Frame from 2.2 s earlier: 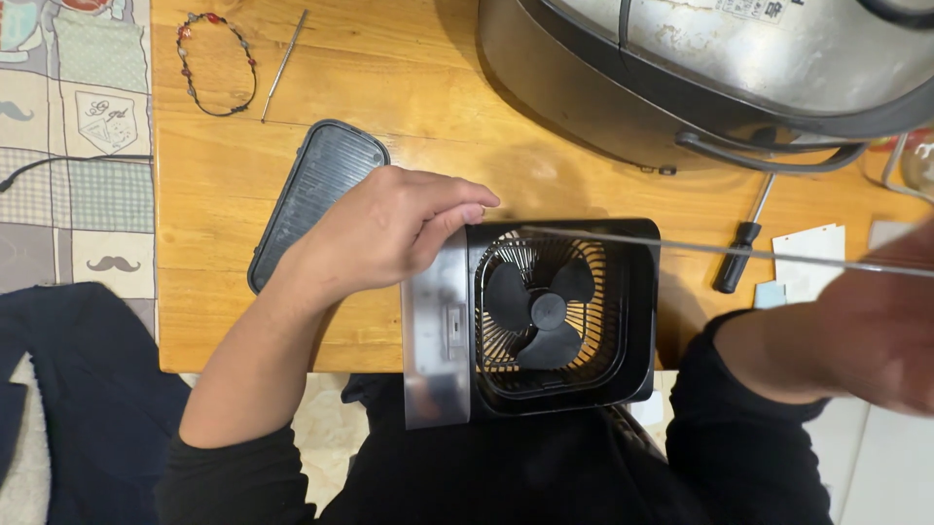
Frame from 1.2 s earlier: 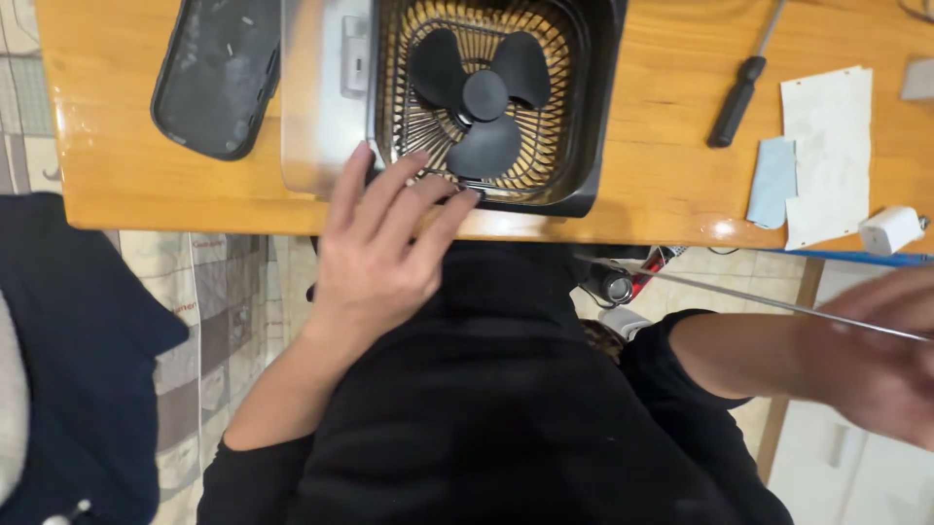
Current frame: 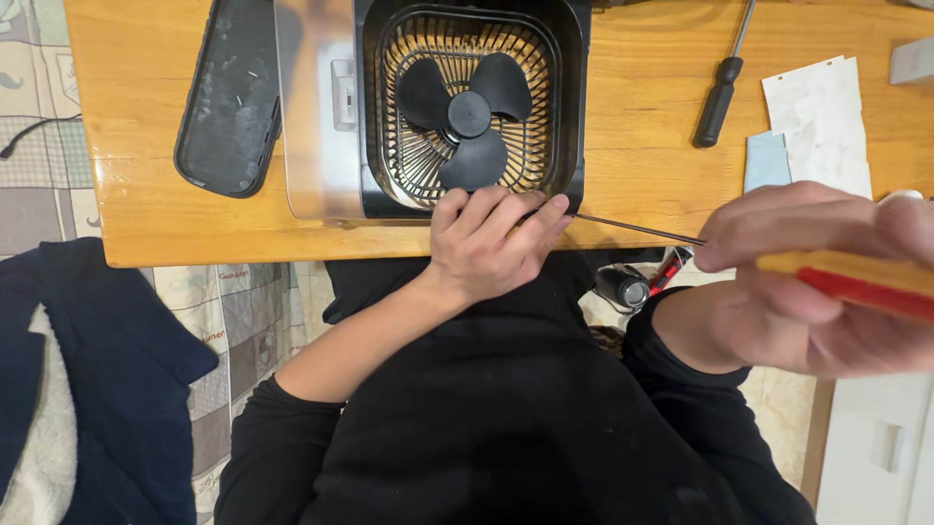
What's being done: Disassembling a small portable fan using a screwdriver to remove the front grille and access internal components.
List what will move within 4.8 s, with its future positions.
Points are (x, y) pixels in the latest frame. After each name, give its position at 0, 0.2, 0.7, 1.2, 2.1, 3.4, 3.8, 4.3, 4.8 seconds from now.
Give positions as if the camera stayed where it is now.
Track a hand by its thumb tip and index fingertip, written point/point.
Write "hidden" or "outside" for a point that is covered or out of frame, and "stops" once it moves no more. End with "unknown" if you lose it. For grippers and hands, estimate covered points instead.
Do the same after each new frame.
long screwdriver with yellow and red handle: (788, 265) (752, 224) (728, 226) (739, 222) (741, 210) (710, 203) (714, 207) (718, 196) (713, 205)
left hand: (571, 214)/(565, 199) (568, 209)/(558, 208) (566, 209)/(562, 204) (563, 208)/(563, 208) (565, 207)/(559, 209) (619, 207)/(605, 209) (608, 210)/(600, 209) (598, 213)/(600, 214) (600, 211)/(561, 216)
right hand: (795, 265)/(914, 218) (753, 251)/outside (754, 254)/(845, 218) (806, 255)/(886, 214) (772, 228)/(869, 189) (639, 204)/(649, 208) (651, 200)/(639, 198) (626, 192)/(647, 202) (591, 208)/(622, 201)

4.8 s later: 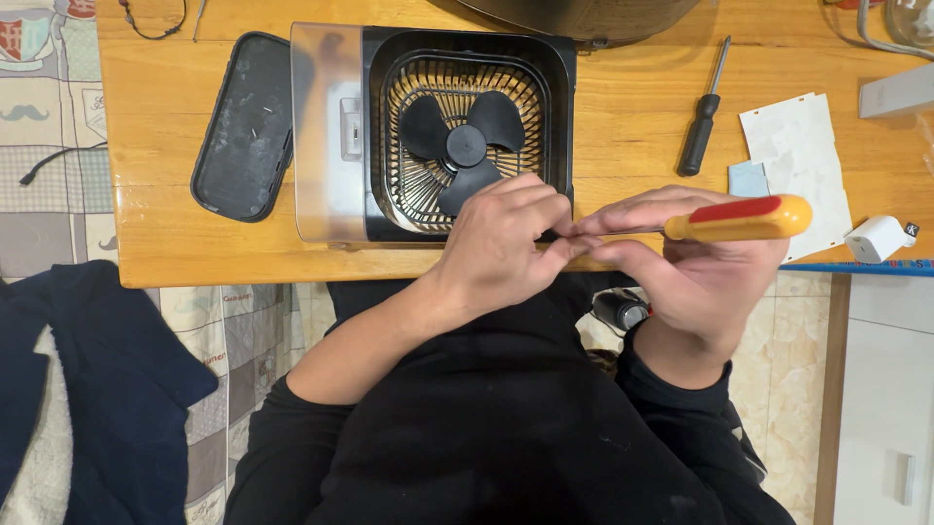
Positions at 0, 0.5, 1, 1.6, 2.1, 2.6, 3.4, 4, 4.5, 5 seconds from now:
long screwdriver with yellow and red handle: (692, 227) (694, 234) (678, 239) (681, 247) (693, 229) (693, 222) (712, 224) (783, 233) (724, 234) (720, 243)
left hand: (590, 234)/(553, 238) (576, 238)/(566, 242) (577, 239)/(544, 237) (571, 239)/(549, 237) (577, 235)/(552, 233) (579, 233)/(548, 235) (573, 242)/(567, 230) (553, 249)/(552, 216) (557, 236)/(555, 229) (552, 235)/(558, 229)
right hand: (580, 231)/(608, 224) (604, 228)/(611, 224) (593, 228)/(616, 232) (582, 245)/(610, 231) (603, 233)/(605, 223) (605, 228)/(593, 214) (621, 228)/(607, 225) (666, 229)/(648, 221) (627, 232)/(614, 226) (609, 228)/(612, 223)

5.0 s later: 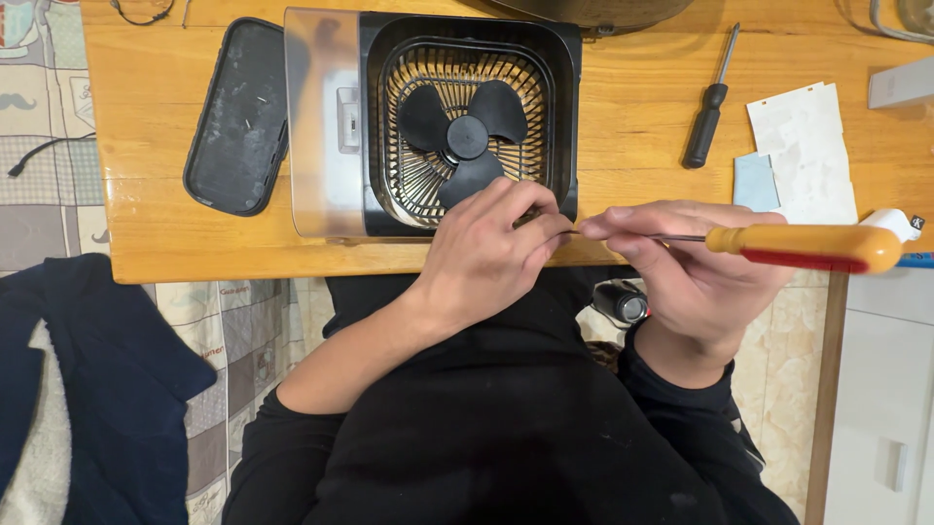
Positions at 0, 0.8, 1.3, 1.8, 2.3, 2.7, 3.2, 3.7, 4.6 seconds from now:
long screwdriver with yellow and red handle: (728, 241) (728, 239) (723, 231) (727, 231) (732, 221) (742, 221) (805, 231) (805, 239) (725, 171)
small silver screw: hidden hidden hidden hidden hidden hidden hidden (565, 231) (230, 137)
left hand: (554, 230)/(560, 224) (559, 230)/(558, 228) (559, 230)/(558, 228) (557, 230)/(558, 226) (558, 230)/(559, 226) (551, 228)/(553, 224) (555, 230)/(558, 220) (561, 229)/(552, 224) (225, 138)/(221, 121)
right hand: (614, 224)/(617, 219) (629, 235)/(620, 215) (625, 220)/(630, 218) (619, 222)/(630, 225) (604, 217)/(616, 209) (641, 220)/(616, 203) (674, 228)/(656, 207) (724, 230)/(710, 209) (666, 167)/(707, 154)

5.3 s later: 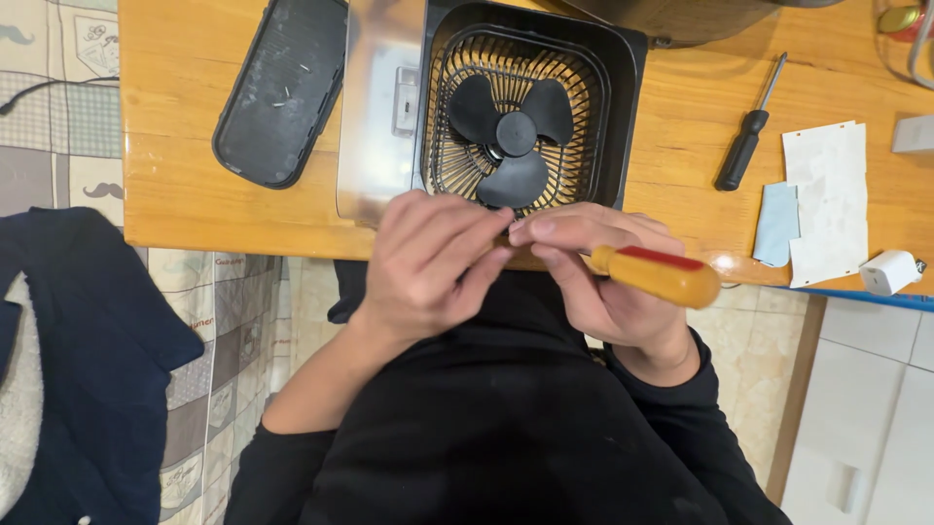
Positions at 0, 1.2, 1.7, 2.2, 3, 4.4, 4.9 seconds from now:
long screwdriver with yellow and red handle: (620, 264) (612, 259) (595, 260) (549, 245) (477, 239) (503, 247) (482, 247)
left hand: (511, 242)/(508, 215) (517, 227)/(517, 229) (520, 228)/(516, 230) (490, 235)/(469, 215) (446, 215)/(444, 217) stops
right hand: (536, 245)/(532, 233) (638, 268)/(656, 259) (648, 305)/(639, 258) (605, 260)/(574, 259) (549, 281)/(519, 271) (482, 269)/(522, 216) (475, 262)/(515, 233)

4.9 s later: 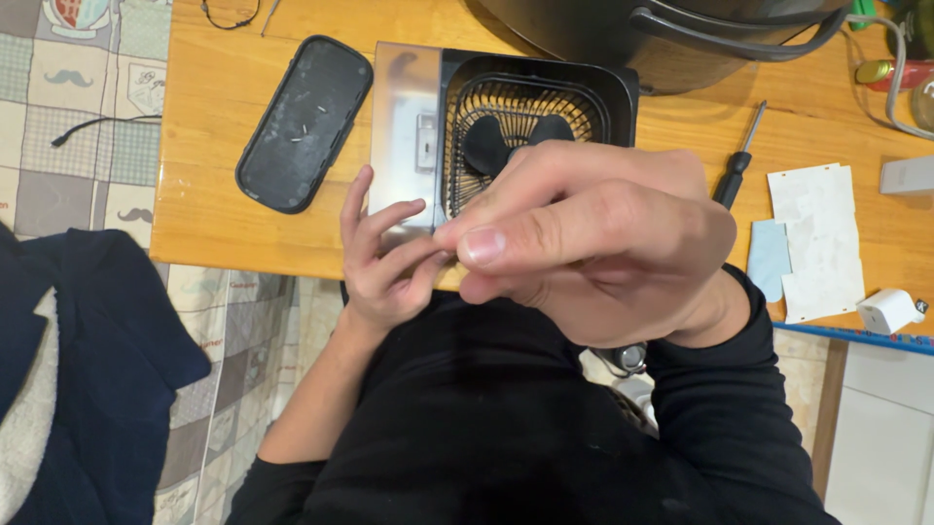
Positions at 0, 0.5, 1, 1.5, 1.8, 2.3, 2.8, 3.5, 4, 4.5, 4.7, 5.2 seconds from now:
long screwdriver with yellow and red handle: (450, 254) (468, 247) (486, 240) (474, 256) (470, 248) (444, 240) (460, 228) (416, 259) (447, 246) (450, 232) (442, 236) (432, 216)
left hand: (445, 243)/(441, 242) (444, 269)/(438, 245) (461, 243)/(454, 236) (456, 253)/(447, 237) (458, 245)/(447, 240) (455, 249)/(428, 255) (446, 238)/(411, 259) (441, 247)/(421, 254) (460, 257)/(400, 269) (447, 248)/(455, 235) (449, 255)/(421, 259) (449, 241)/(434, 247)
right hand: (446, 269)/(475, 240) (486, 241)/(469, 236) (455, 293)/(467, 196) (438, 255)/(438, 236) (439, 250)/(455, 257) (440, 245)/(441, 256) (425, 258)/(416, 246) (426, 262)/(411, 248) (437, 277)/(439, 266) (451, 251)/(436, 261) (427, 272)/(416, 246) (445, 252)/(410, 245)

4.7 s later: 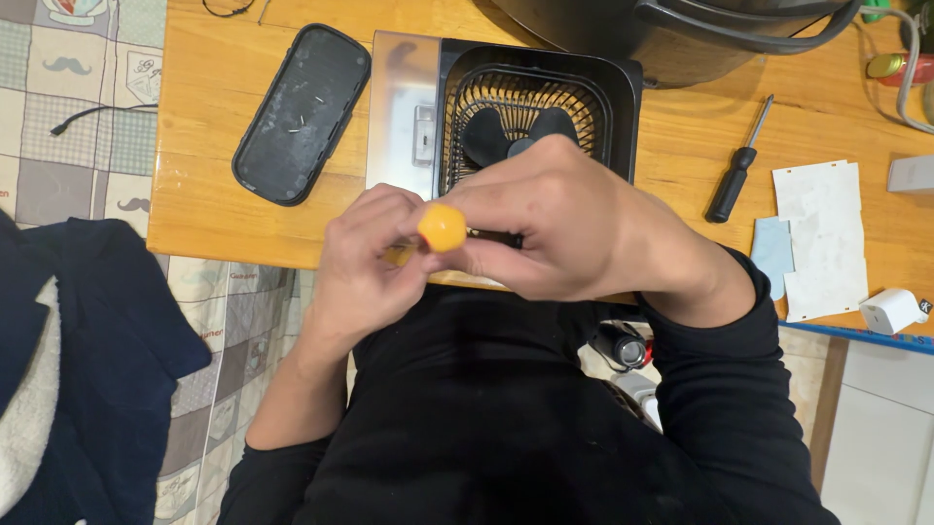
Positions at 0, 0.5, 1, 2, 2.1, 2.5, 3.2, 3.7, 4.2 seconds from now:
long screwdriver with yellow and red handle: (442, 227) (432, 206) (405, 223) (479, 182) (446, 213) (420, 225) (486, 216) (466, 219) (461, 217)
left hand: (450, 247)/(421, 250) (451, 233)/(435, 238) (445, 240)/(419, 244) (447, 250)/(447, 204) (442, 245)/(435, 232) (441, 248)/(426, 231) (438, 247)/(440, 228) stops
right hand: (427, 264)/(416, 237) (445, 243)/(410, 236) (431, 240)/(415, 237) (454, 238)/(426, 217) (447, 240)/(426, 229) (433, 244)/(416, 247) (452, 242)/(428, 230) (454, 240)/(427, 241) (440, 237)/(413, 231)

